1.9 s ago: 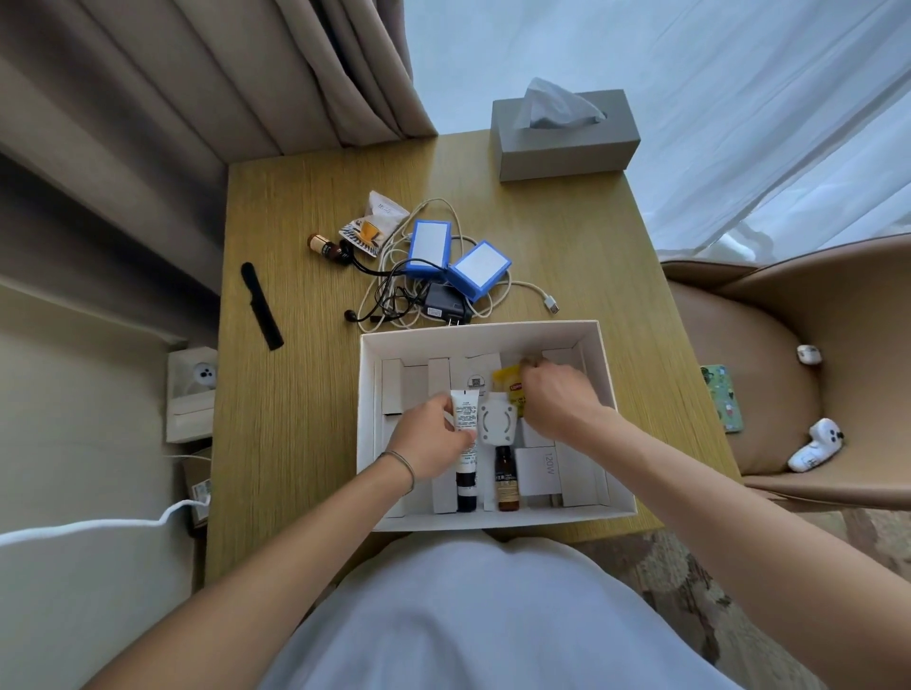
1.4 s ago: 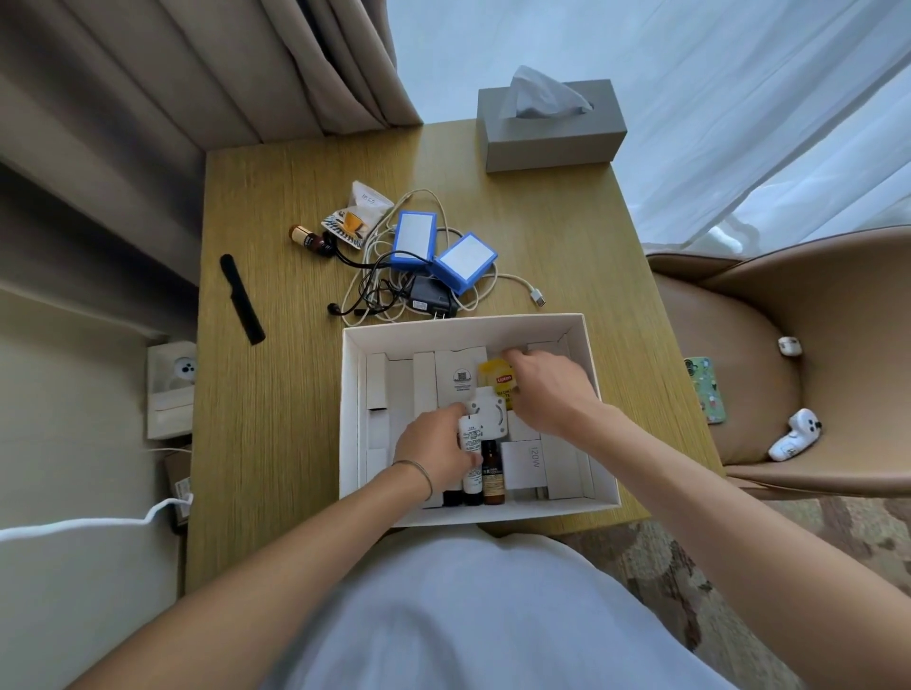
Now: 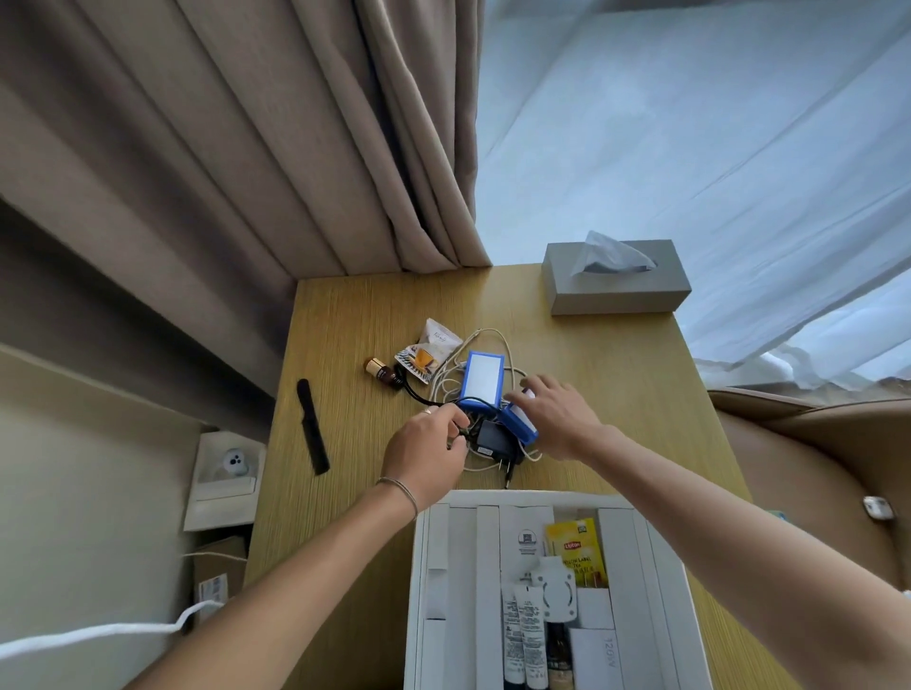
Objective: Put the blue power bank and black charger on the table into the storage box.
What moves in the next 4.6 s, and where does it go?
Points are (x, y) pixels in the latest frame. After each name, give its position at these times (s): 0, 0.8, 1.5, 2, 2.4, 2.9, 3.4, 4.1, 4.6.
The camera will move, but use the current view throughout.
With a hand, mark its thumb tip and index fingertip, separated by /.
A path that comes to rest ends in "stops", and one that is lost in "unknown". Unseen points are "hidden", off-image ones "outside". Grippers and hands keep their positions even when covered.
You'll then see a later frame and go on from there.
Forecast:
blue power bank with black lead: (520, 418) (557, 429) (614, 411) (640, 442) (642, 481) (593, 563) (535, 638) (528, 663) (528, 663)
blue power bank with black lead: (481, 381) (481, 381) (490, 379) (481, 366) (474, 381) (465, 444) (425, 497) (464, 557) (498, 569)
left hand: (458, 432)/(467, 424) (445, 343)/(454, 348) (504, 391)/(470, 348) (503, 373)/(474, 338) (497, 389)/(466, 335) (477, 452)/(467, 397) (451, 485)/(438, 456) (480, 537)/(490, 506) (513, 574)/(509, 538)
right hand: (541, 444)/(509, 395) (550, 450)/(541, 401) (608, 395)/(601, 376) (629, 417)/(628, 397) (603, 476)/(624, 405) (579, 544)/(577, 497) (533, 605)/(534, 571) (557, 585)/(553, 584) (617, 523)/(597, 530)

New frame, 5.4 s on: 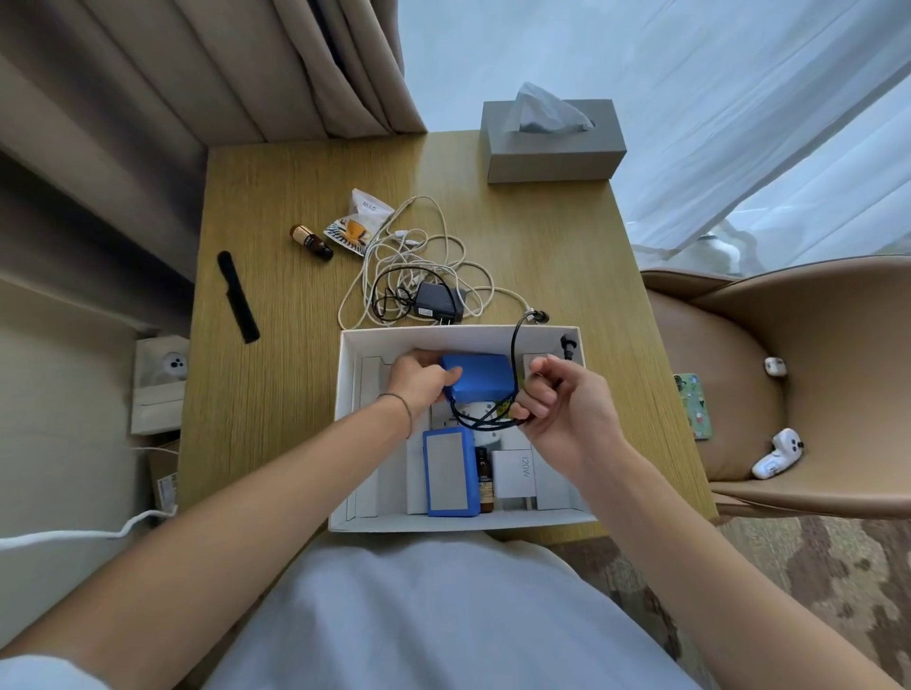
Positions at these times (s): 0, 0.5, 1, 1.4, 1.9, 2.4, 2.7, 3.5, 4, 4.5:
blue power bank with black lead: (478, 377) (482, 376) (473, 371) (500, 368) (476, 373) (474, 374) (474, 376) (467, 376) (468, 375) (459, 373)
left hand: (460, 372)/(449, 358) (457, 412)/(441, 375) (466, 407)/(463, 407) (498, 402)/(494, 396) (461, 406)/(449, 350) (464, 399)/(448, 353) (460, 400)/(447, 353) (444, 401)/(442, 356) (428, 397)/(442, 363) (507, 430)/(503, 369)
right hand: (537, 367)/(532, 372) (501, 406)/(539, 444) (479, 368)/(479, 375) (472, 355)/(511, 369) (495, 357)/(499, 370) (544, 369)/(565, 405) (546, 366)/(545, 382) (545, 388)/(541, 404) (537, 384)/(535, 400) (539, 389)/(536, 390)

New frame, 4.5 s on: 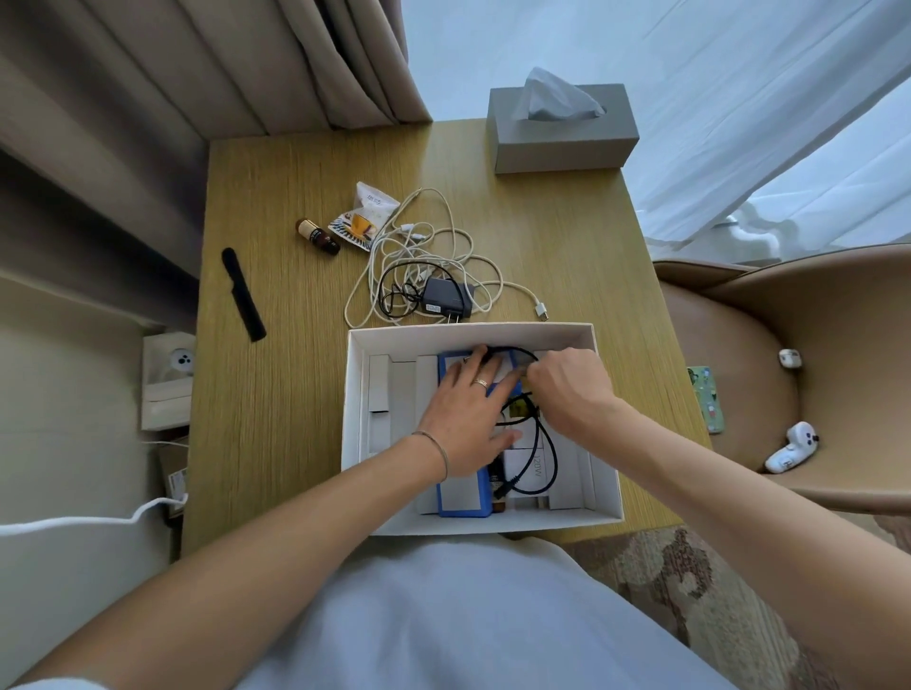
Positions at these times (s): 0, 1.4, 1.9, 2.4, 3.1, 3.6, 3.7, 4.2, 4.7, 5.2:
black charger with cord: (446, 296) (452, 296) (442, 271) (435, 205) (380, 222) (438, 248) (429, 234) (408, 307) (429, 282) (457, 334)
left hand: (519, 428)/(514, 366) (438, 308)/(450, 277) (445, 293)/(440, 264) (432, 219)/(434, 224) (397, 257)/(378, 210) (401, 280)/(408, 177) (409, 264)/(389, 160) (388, 321)/(418, 207) (429, 306)/(393, 245) (465, 360)/(446, 294)
right hand: (551, 386)/(549, 388) (514, 282)/(503, 261) (530, 285)/(516, 275) (427, 313)/(422, 248) (461, 235)/(462, 262) (446, 199)/(452, 229) (453, 238)/(440, 254) (442, 264)/(441, 287) (440, 333)/(432, 348) (478, 330)/(465, 348)

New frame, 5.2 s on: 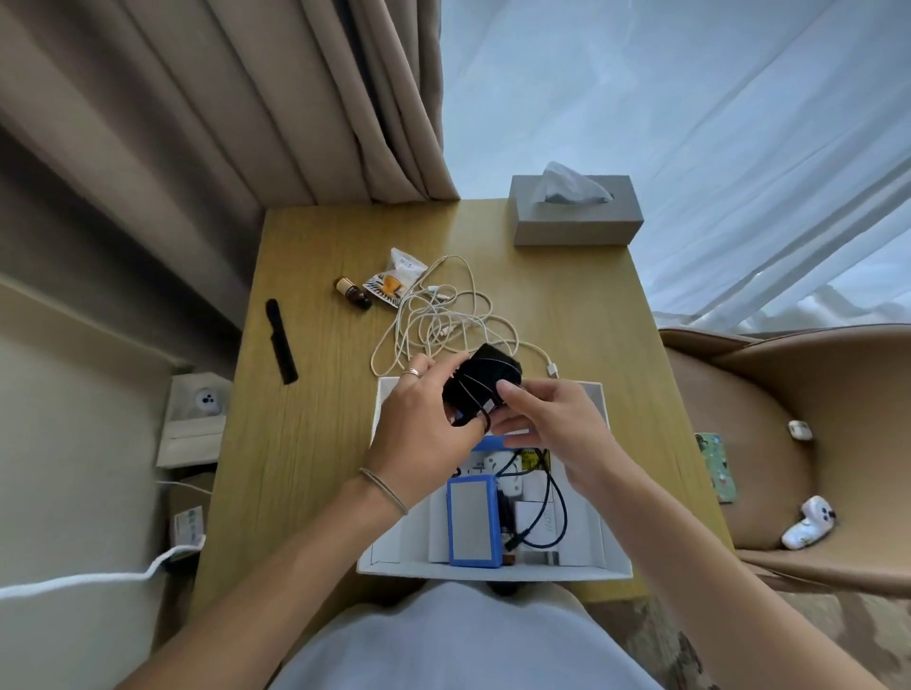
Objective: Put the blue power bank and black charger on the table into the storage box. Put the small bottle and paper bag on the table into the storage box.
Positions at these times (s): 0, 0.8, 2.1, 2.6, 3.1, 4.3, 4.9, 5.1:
black charger with cord: (481, 384) (519, 488) (526, 493) stops
white and orange paper bag: (396, 277) (396, 277) (396, 277) (380, 279) (392, 291) (417, 277) (450, 324) (464, 357)
small brown bottle: (353, 293) (353, 293) (353, 293) (353, 293) (353, 293) (361, 298) (367, 292) (365, 318)
left hand: (486, 408)/(472, 349) (451, 465)/(460, 439) (360, 313)/(373, 306) (330, 288)/(343, 281) (327, 303)/(338, 297) (346, 300)/(359, 289) (372, 284)/(373, 281) (369, 307)/(371, 305)
right hand: (498, 382)/(486, 398) (539, 485)/(542, 493) (425, 280)/(407, 276) (391, 265)/(373, 258) (397, 283)/(376, 260) (390, 263)/(399, 266) (437, 290)/(434, 307) (450, 322)/(458, 349)

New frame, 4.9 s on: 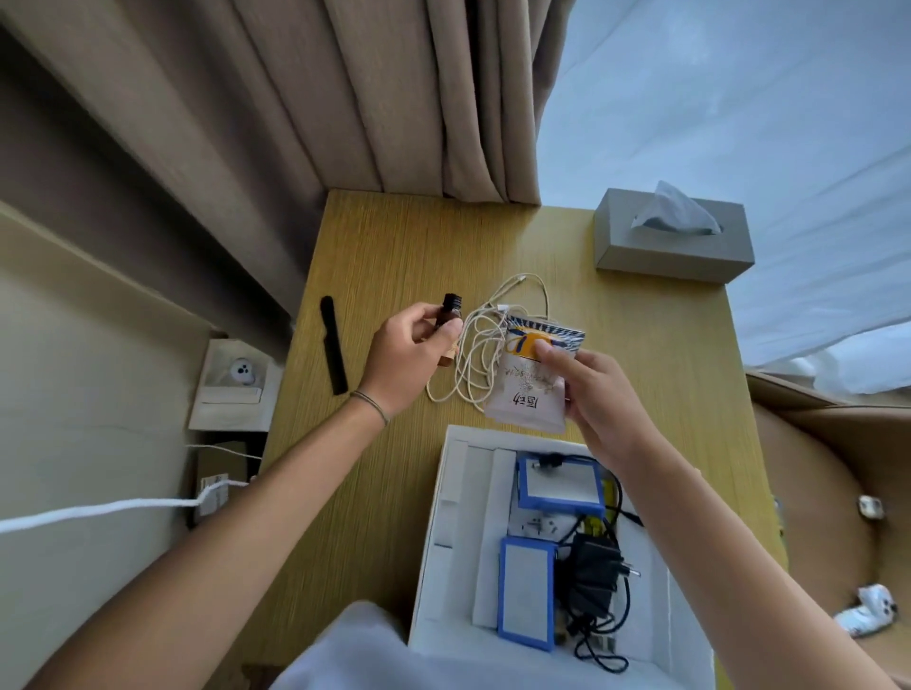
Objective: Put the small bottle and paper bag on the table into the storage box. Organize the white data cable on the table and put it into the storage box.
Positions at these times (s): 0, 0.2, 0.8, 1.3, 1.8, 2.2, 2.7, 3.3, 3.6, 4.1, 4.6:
white and orange paper bag: (532, 373) (544, 415) (613, 557) (636, 615) stops
small brown bottle: (447, 327) (444, 364) (503, 451) (513, 515) (459, 587) (454, 596) (464, 584) stops
white data cable: (477, 356) (477, 356) (477, 356) (477, 356) (477, 356) (477, 356) (477, 356) (477, 356) (519, 358) (539, 340) (489, 257)
left hand: (456, 324)/(458, 320) (454, 357)/(456, 353) (516, 451)/(513, 428) (530, 522)/(532, 491) (474, 574)/(472, 555) (459, 551)/(465, 541) (546, 518)/(546, 507) (510, 374)/(517, 374) (510, 363)/(516, 365) (603, 345)/(594, 324) (513, 212)/(530, 243)
right hand: (535, 348)/(526, 362) (549, 392)/(545, 412) (613, 542)/(616, 535) (665, 579)/(657, 584) (633, 540)/(599, 496) (610, 532)/(575, 498) (617, 458)/(591, 442) (588, 373)/(570, 376) (569, 380)/(562, 387) (575, 322)/(579, 310) (533, 347)/(542, 393)

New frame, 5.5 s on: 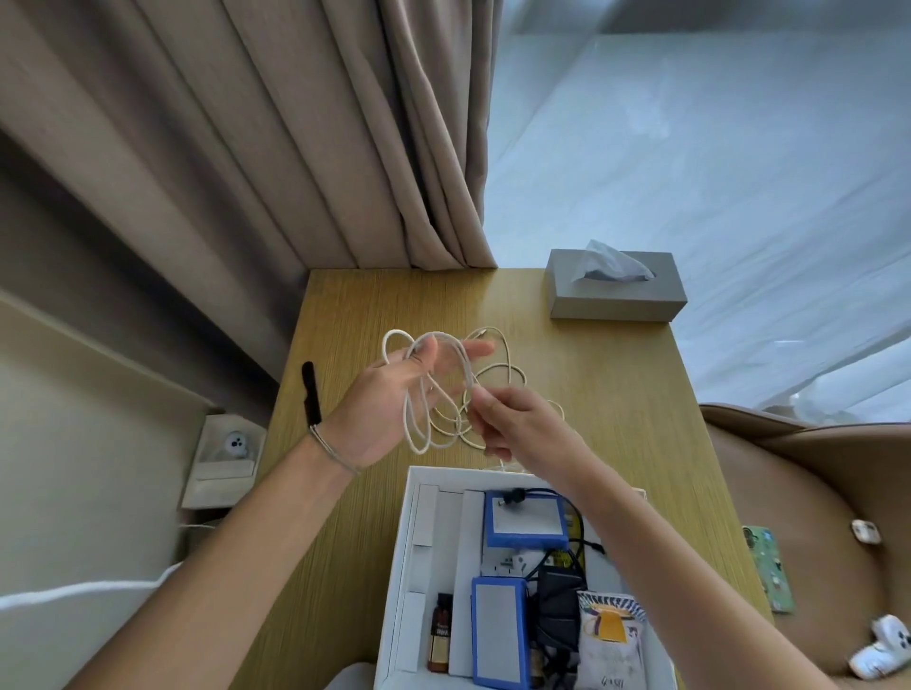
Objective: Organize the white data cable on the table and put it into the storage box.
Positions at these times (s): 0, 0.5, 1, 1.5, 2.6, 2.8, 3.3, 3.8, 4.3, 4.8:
white data cable: (427, 381) (439, 395) (413, 394) (402, 381) (383, 412) (341, 406) (474, 486) (429, 474) (514, 560) (522, 527)
left hand: (438, 340)/(478, 364) (482, 405)/(461, 417) (413, 356)/(458, 366) (430, 362)/(432, 399) (387, 364)/(411, 390) (359, 360)/(375, 392) (521, 492)/(514, 500) (451, 429)/(452, 467) (542, 514)/(565, 526) (541, 548)/(538, 537)
right hand: (469, 392)/(477, 431) (478, 399)/(484, 425) (465, 403)/(477, 446) (498, 408)/(497, 436) (478, 452)/(496, 501) (565, 467)/(569, 503) (524, 473)/(544, 518) (529, 534)/(529, 560) (544, 486)/(534, 511) (605, 498)/(581, 504)

